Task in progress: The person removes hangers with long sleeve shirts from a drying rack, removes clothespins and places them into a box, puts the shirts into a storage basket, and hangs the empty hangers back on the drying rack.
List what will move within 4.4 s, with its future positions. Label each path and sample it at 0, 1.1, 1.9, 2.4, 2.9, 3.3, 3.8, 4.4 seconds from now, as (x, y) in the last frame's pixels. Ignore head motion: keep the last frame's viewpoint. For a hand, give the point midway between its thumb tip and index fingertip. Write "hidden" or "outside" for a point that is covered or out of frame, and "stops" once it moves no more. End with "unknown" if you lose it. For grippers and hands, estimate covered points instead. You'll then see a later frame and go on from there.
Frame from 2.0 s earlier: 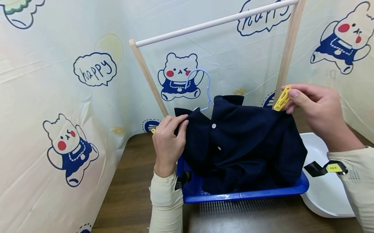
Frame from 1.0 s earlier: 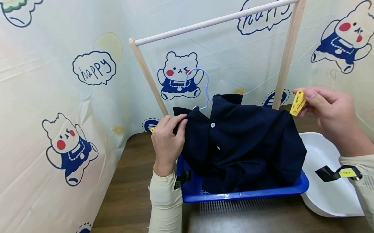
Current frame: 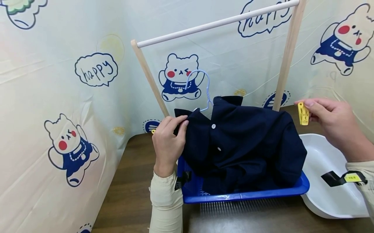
yellow clothespin: (303, 113) (304, 140) (308, 159) (310, 168) (310, 169) (311, 169) (305, 170) (305, 170)
right hand: (295, 103) (292, 130) (302, 152) (299, 161) (300, 164) (301, 166) (301, 164) (304, 151)

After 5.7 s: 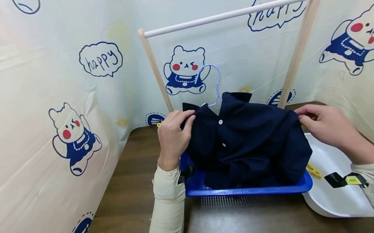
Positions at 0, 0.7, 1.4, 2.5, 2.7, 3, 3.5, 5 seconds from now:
light blue hanger: (218, 93) (221, 93) (223, 93) (228, 89) (231, 88) (232, 87) (237, 86) (243, 79)
left hand: (189, 113) (191, 114) (192, 114) (183, 113) (179, 112) (167, 110) (166, 109) (174, 118)
right hand: (292, 115) (272, 111) (268, 112) (273, 111) (275, 111) (276, 110) (281, 109) (286, 104)

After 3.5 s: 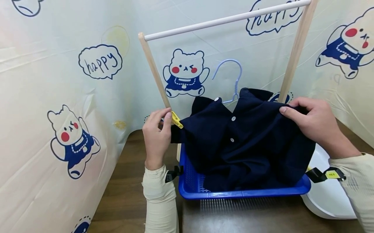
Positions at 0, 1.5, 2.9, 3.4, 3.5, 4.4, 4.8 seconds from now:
navy long sleeve shirt: (250, 140) (249, 139) (244, 140) (244, 142) (243, 143) (237, 148) (233, 149)
light blue hanger: (236, 89) (242, 82) (246, 82) (247, 81) (248, 81) (251, 84) (253, 85)
left hand: (166, 112) (174, 120) (170, 114) (172, 114) stops
right hand: (280, 111) (285, 107) (257, 105) (237, 102) (232, 101) (196, 107) (186, 107)

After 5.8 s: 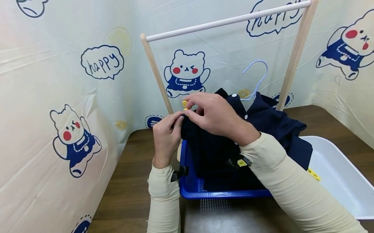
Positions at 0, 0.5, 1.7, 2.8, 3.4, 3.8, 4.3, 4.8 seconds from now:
yellow clothespin: (186, 107) (186, 109) (190, 111) (191, 111) (191, 109) (191, 108) (194, 104) (199, 101)
right hand: (180, 112) (181, 115) (184, 112) (186, 109) (187, 107) (187, 105) (190, 101) (195, 100)

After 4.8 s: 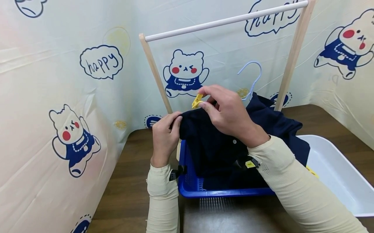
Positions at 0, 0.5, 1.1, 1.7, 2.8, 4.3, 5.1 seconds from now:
yellow clothespin: (198, 101) (204, 99) (217, 97) (231, 99) (251, 105) (281, 114) (296, 122)
navy long sleeve shirt: (237, 146) (239, 143) (238, 141) (235, 138) (234, 135) (231, 133) (231, 133)
light blue hanger: (252, 89) (250, 89) (244, 77) (234, 75) (232, 73) (227, 70) (228, 72)
left hand: (176, 115) (177, 116) (169, 112) (162, 110) (157, 111) (150, 111) (150, 111)
right hand: (193, 99) (201, 96) (216, 92) (229, 94) (249, 98) (279, 107) (294, 115)

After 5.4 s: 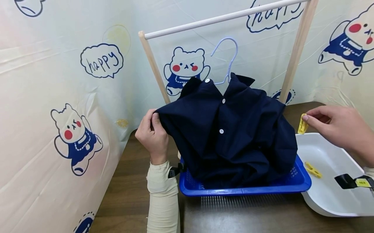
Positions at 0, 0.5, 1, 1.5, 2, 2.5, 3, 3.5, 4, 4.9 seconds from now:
yellow clothespin: (303, 124) (309, 133) (313, 142) (317, 149) (321, 159) (320, 165) stops
light blue hanger: (228, 70) (229, 71) (229, 71) (230, 71) (230, 71) (228, 72) (229, 72) (229, 72) (231, 74) (235, 75)
right hand: (301, 118) (306, 129) (309, 137) (308, 146) (310, 156) (311, 160) (312, 161) (311, 154) (305, 141) (280, 121)

